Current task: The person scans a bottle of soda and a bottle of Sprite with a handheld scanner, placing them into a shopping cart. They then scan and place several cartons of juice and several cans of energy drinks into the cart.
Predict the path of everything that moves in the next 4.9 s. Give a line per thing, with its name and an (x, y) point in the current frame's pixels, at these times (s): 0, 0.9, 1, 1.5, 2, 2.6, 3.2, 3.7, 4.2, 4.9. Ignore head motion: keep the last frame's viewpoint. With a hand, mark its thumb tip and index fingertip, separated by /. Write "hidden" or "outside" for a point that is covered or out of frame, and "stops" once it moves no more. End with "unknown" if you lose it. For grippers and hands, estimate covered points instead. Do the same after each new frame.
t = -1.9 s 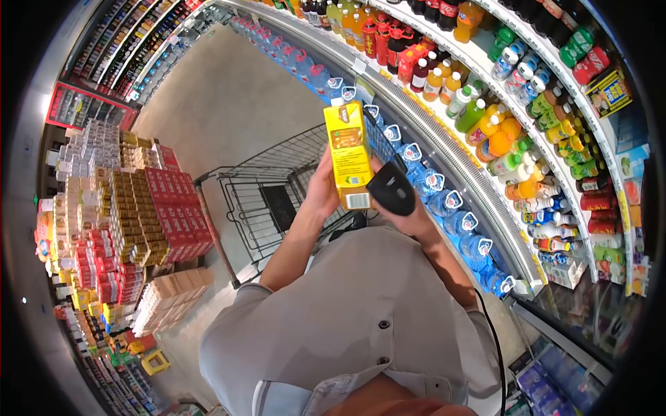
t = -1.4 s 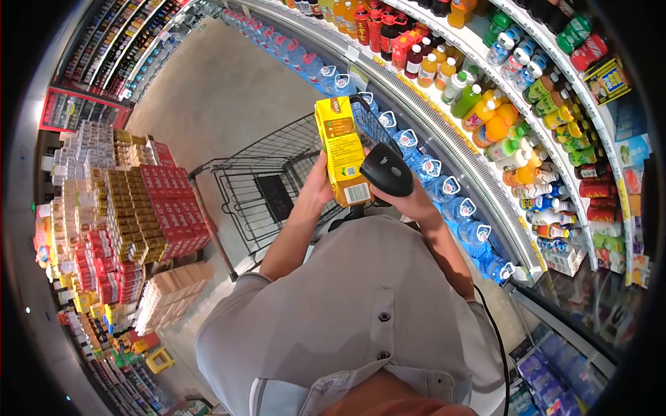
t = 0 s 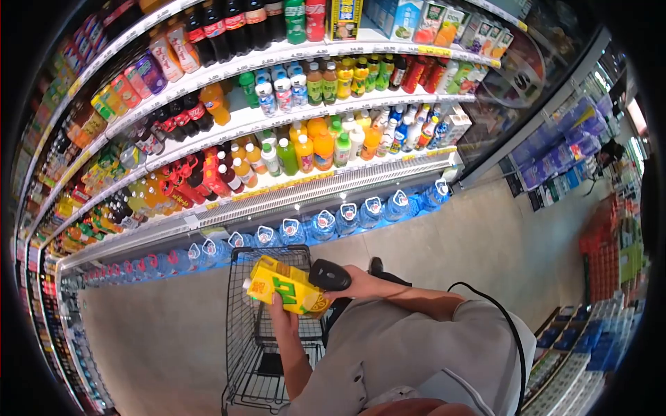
yellow VLT lemon tea carton: (287, 287) (447, 223) (454, 220) (437, 194) (404, 185) (427, 182) (443, 203) (457, 176) (466, 163) (468, 163)
black handheld barcode scanner: (329, 276) (463, 229) (465, 227) (465, 200) (456, 173) (462, 156) (470, 156) (479, 151) (480, 155) (485, 155)
left hand: (272, 294)/(273, 281) (444, 221)/(427, 215) (456, 220)/(433, 212) (441, 195)/(423, 185) (406, 185)/(392, 183) (430, 179)/(421, 178) (444, 198)/(433, 199) (459, 174)/(450, 172) (472, 164)/(455, 157) (474, 164)/(458, 158)
right hand: (327, 298)/(321, 284) (457, 240)/(454, 231) (459, 239)/(455, 230) (460, 210)/(458, 206) (453, 182)/(452, 183) (463, 165)/(460, 164) (475, 164)/(471, 166) (482, 160)/(480, 163) stops

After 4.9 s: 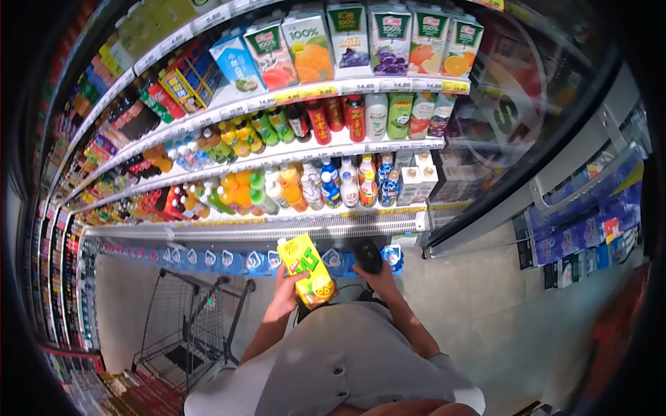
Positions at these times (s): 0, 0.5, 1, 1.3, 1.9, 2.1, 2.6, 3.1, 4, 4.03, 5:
yellow VLT lemon tea carton: (307, 269) (306, 276) (303, 277) (302, 277) (297, 279) (296, 280) (304, 279) stops
black handheld barcode scanner: (367, 256) (364, 257) (363, 256) (360, 257) (354, 258) (350, 259) (355, 258) stops
right hand: (355, 269)/(359, 264) (352, 270)/(357, 267) (350, 269)/(353, 268) (350, 269)/(352, 266) (344, 271)/(348, 266) (339, 272)/(344, 270) (344, 270)/(350, 268) stops

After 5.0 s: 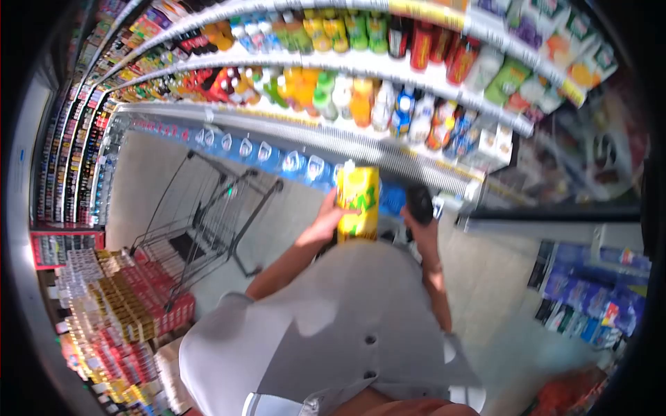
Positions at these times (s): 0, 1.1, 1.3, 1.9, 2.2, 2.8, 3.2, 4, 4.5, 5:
yellow VLT lemon tea carton: (357, 203) (281, 173) (269, 169) (265, 167) (258, 160) (262, 164) (256, 169) (216, 171) (224, 156) (265, 152)
black handheld barcode scanner: (419, 204) (307, 158) (288, 158) (280, 156) (291, 154) (284, 150) (280, 156) (300, 161) (313, 170) (359, 168)
left hand: (360, 212)/(353, 187) (283, 183)/(276, 164) (272, 177)/(266, 161) (266, 170)/(262, 155) (257, 161)/(255, 150) (260, 167)/(259, 154) (253, 171)/(253, 159) (216, 158)/(235, 143) (229, 150)/(240, 139) (263, 144)/(286, 136)
right hand: (405, 211)/(408, 209) (297, 173)/(301, 172) (280, 171)/(284, 172) (268, 169)/(279, 168) (276, 164)/(288, 166) (270, 163)/(281, 156) (268, 167)/(279, 160) (288, 170)/(293, 170) (297, 178)/(304, 179) (342, 176)/(351, 177)

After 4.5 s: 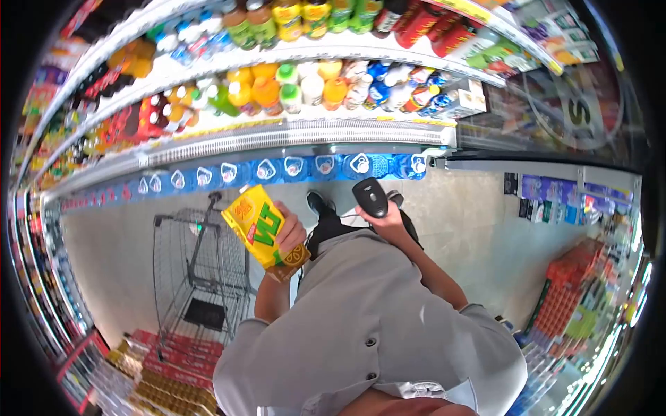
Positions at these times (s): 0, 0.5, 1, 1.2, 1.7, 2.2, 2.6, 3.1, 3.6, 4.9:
yellow VLT lemon tea carton: (265, 232) (388, 211) (493, 189) (490, 192) (483, 191) (441, 130) outside hidden hidden outside
black handheld barcode scanner: (370, 198) (419, 182) (469, 171) (474, 173) (463, 169) (453, 161) (448, 163) (445, 173) (451, 169) (464, 172)
left hand: (263, 220)/(278, 202) (325, 200)/(350, 180) (416, 171)/(437, 157) (419, 177)/(436, 161) (418, 182)/(429, 165) (332, 123)/(347, 101) outside outside outside outside
right hand: (357, 213)/(362, 209) (411, 196)/(412, 192) (464, 183)/(460, 174) (471, 185)/(467, 179) (460, 183)/(456, 178) (445, 175)/(443, 172) (436, 172)/(435, 171) (431, 181)/(430, 184) (441, 179)/(439, 178) (458, 182)/(456, 173)

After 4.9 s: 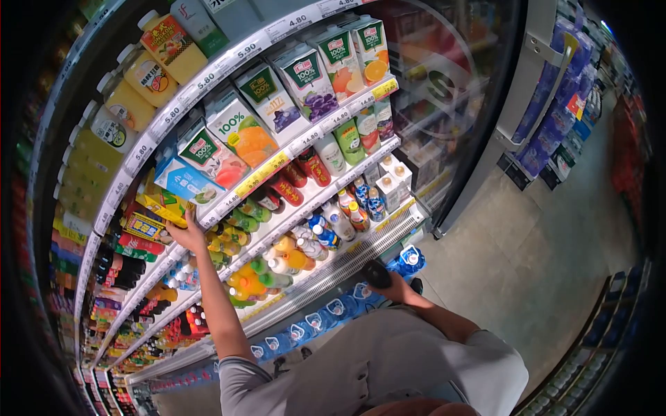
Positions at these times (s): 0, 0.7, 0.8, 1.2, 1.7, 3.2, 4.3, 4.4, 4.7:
black handheld barcode scanner: (376, 275) (374, 275) (375, 275) (373, 276) (373, 273) (387, 255) (392, 259) stops
blueberry juice carton: (272, 101) (272, 101) (272, 101) (272, 101) (272, 101) (274, 98) (290, 122) (286, 114) (271, 100)
left hand: (187, 210)/(170, 214) (188, 212)/(173, 219) (185, 213)/(172, 218) (185, 215)/(168, 221) (186, 218)/(171, 224) (273, 100)/(267, 87) (295, 139)/(297, 125) (288, 129)/(286, 115) (258, 92)/(254, 86)
right hand: (369, 289)/(372, 280) (372, 289)/(374, 281) (368, 288)/(372, 282) (367, 289)/(373, 286) (366, 285)/(372, 284) (381, 269)/(385, 268) (386, 272)/(388, 271) stops

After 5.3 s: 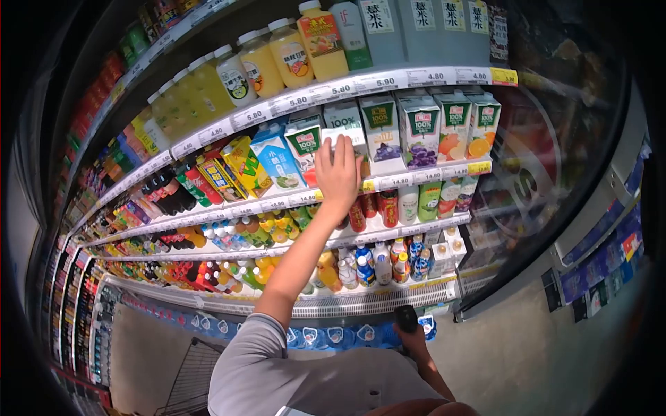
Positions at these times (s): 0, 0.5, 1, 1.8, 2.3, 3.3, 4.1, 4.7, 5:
black handheld barcode scanner: (406, 318) (404, 318) (402, 319) (394, 317) (398, 316) (373, 323) (356, 332) (347, 341) (349, 364)
left hand: (359, 159)/(347, 139) (353, 158)/(347, 138) (310, 148)/(301, 124) (315, 174)/(302, 156) (324, 167)/(308, 144) (241, 153)/(230, 140) (235, 163)/(239, 140) (271, 349)/(266, 340) outside
right hand: (394, 327)/(398, 330) (393, 327)/(396, 329) (390, 328)/(393, 328) (384, 325)/(386, 325) (388, 325)/(391, 327) (363, 333)/(367, 333) (344, 339)/(349, 340) (339, 351)/(345, 348) (345, 375)/(349, 371)

